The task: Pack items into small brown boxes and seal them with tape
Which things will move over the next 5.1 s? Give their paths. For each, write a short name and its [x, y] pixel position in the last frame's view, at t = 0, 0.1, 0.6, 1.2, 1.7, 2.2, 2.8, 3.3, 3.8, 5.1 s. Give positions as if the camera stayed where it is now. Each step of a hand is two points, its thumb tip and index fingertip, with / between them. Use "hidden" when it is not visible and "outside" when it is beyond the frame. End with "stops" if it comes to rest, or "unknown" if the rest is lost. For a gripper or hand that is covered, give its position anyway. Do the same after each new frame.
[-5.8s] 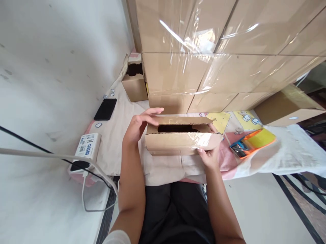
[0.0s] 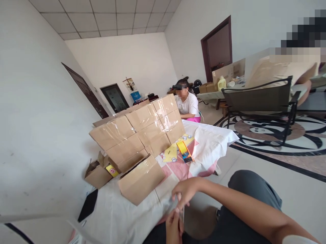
strip of clear tape: [178, 209] [179, 210] [183, 213] [184, 210] [181, 211] [184, 210] [186, 208] [186, 208] [189, 202] [163, 187]
left hand: [177, 209]/[183, 216] [177, 208]/[182, 216] [179, 208]/[185, 213] [181, 207]/[186, 213] [180, 208]/[184, 218] [181, 206]/[186, 212] [182, 207]/[187, 211] [183, 207]/[187, 211] [185, 208]/[189, 215] [164, 211]/[167, 208]
right hand: [180, 212]/[176, 203] [181, 215]/[175, 207] [181, 201]/[181, 203] [184, 201]/[182, 201] [186, 224]/[178, 207] [186, 211]/[178, 203] [189, 205]/[181, 203] [193, 198]/[174, 197] [191, 193]/[185, 192] [164, 166]/[159, 169]

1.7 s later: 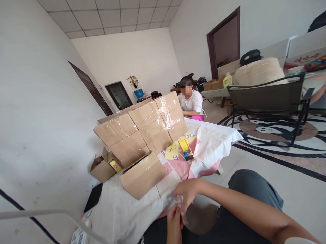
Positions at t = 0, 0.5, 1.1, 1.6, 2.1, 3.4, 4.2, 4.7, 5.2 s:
strip of clear tape: [181, 207] [184, 206] [185, 204] [185, 204] [188, 199] [163, 183] [138, 161] [144, 163] [152, 164]
left hand: [179, 204]/[183, 213] [180, 202]/[185, 208] [182, 203]/[187, 207] [182, 203]/[187, 207] [185, 205]/[188, 211] [163, 206]/[167, 204] [143, 178]/[136, 164] [143, 178]/[144, 168] [143, 172]/[143, 164]
right hand: [185, 219]/[177, 203] [185, 207]/[178, 199] [188, 201]/[181, 199] [192, 195]/[174, 193] [191, 190]/[185, 189] [164, 163]/[160, 166] [139, 159]/[130, 161] [143, 157]/[137, 152] [151, 154]/[153, 159]

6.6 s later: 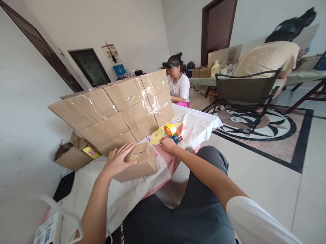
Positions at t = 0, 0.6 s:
right hand: [161, 144]/[162, 144] [164, 134]/[162, 136]

